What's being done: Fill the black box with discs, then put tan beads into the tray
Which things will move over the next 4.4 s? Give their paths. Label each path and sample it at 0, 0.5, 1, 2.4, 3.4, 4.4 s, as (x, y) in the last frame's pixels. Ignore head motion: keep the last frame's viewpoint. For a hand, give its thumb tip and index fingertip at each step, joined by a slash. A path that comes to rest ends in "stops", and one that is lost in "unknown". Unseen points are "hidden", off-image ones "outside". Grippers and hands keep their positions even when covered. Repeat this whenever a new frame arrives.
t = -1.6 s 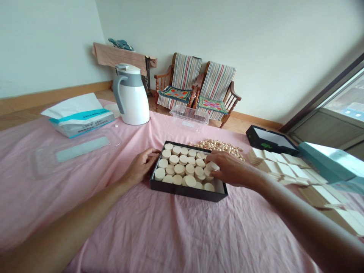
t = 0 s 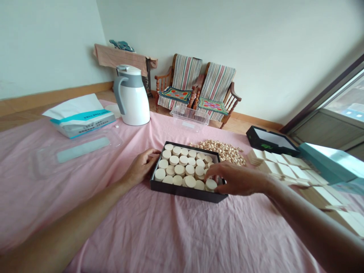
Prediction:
round wooden disc: (211, 184) (210, 157) (210, 157) (210, 157) hidden hidden
round wooden disc: hidden hidden (285, 209) (280, 208) (201, 160) (203, 161)
right hand: (219, 187)/(206, 182) (212, 159)/(210, 153) (239, 164)/(238, 164) (287, 204)/(285, 201) (208, 164)/(203, 161) (277, 210)/(273, 195)

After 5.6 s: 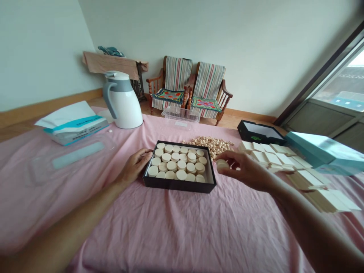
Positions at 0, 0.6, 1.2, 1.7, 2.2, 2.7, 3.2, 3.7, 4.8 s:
round wooden disc: (222, 165) (160, 170) (159, 173) (160, 172) (162, 161) (156, 158) (155, 161) stops
right hand: (219, 170)/(217, 165) (156, 174)/(159, 173) (171, 175)/(152, 174) (169, 175)/(153, 177) (166, 167)/(157, 163) (157, 164)/(153, 158) (159, 168)/(158, 157) (162, 165)/(160, 157) (186, 164)/(180, 158)

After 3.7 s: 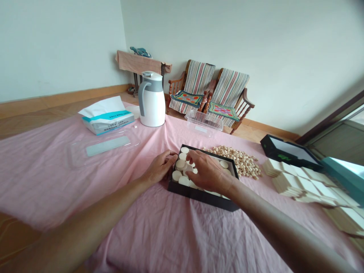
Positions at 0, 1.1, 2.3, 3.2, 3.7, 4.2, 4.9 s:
left hand: (178, 156)/(179, 159) (178, 156)/(179, 159) (178, 156)/(179, 158) (178, 156)/(179, 159) (178, 156)/(179, 159) (176, 155)/(176, 150) (202, 199)/(206, 183)
right hand: (190, 171)/(187, 161) (213, 174)/(206, 166) (203, 170)/(198, 166) (214, 185)/(200, 179) (207, 180)/(198, 175) (245, 172)/(240, 176) (238, 178)/(236, 188)

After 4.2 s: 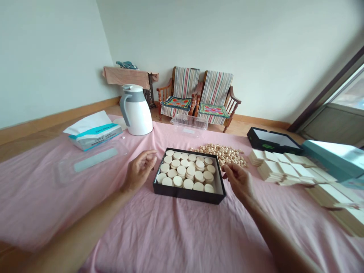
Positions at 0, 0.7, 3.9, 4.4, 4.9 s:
black lid with green print: (274, 141) (274, 141) (181, 152) (178, 156) (179, 160)
left hand: (157, 159)/(159, 155) (182, 196)/(186, 181) (174, 142)/(174, 146) (172, 145)/(170, 152) (166, 149)/(165, 157)
right hand: (224, 166)/(222, 170) (221, 173)/(221, 182) (231, 153)/(231, 165) (231, 159)/(227, 172) (232, 163)/(226, 178)

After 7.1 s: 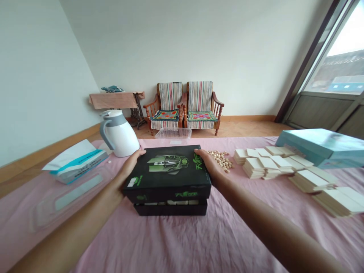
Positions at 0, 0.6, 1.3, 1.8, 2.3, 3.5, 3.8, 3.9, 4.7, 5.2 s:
black lid with green print: hidden (171, 178) (172, 186) (170, 186) (173, 181) (220, 135) stops
clear plastic tray: (173, 136) (173, 136) (173, 136) (173, 136) (173, 136) (173, 136) (173, 136) (173, 136) (165, 137) (165, 163)

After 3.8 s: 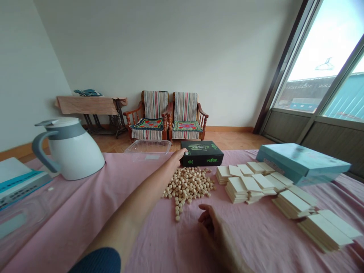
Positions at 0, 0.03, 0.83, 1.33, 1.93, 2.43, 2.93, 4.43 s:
clear plastic tray: (148, 150) (148, 150) (137, 153) (131, 190) (139, 171) (129, 191) stops
pile of tan beads: (189, 184) (189, 184) (189, 184) (189, 184) (189, 184) (189, 184) (188, 192) (190, 190)
right hand: (201, 224)/(199, 210) (201, 224)/(200, 210) (202, 227)/(199, 213) (203, 228)/(200, 213) (203, 227)/(199, 214) (204, 194)/(200, 189) (196, 169)/(195, 171) (195, 169)/(191, 169)

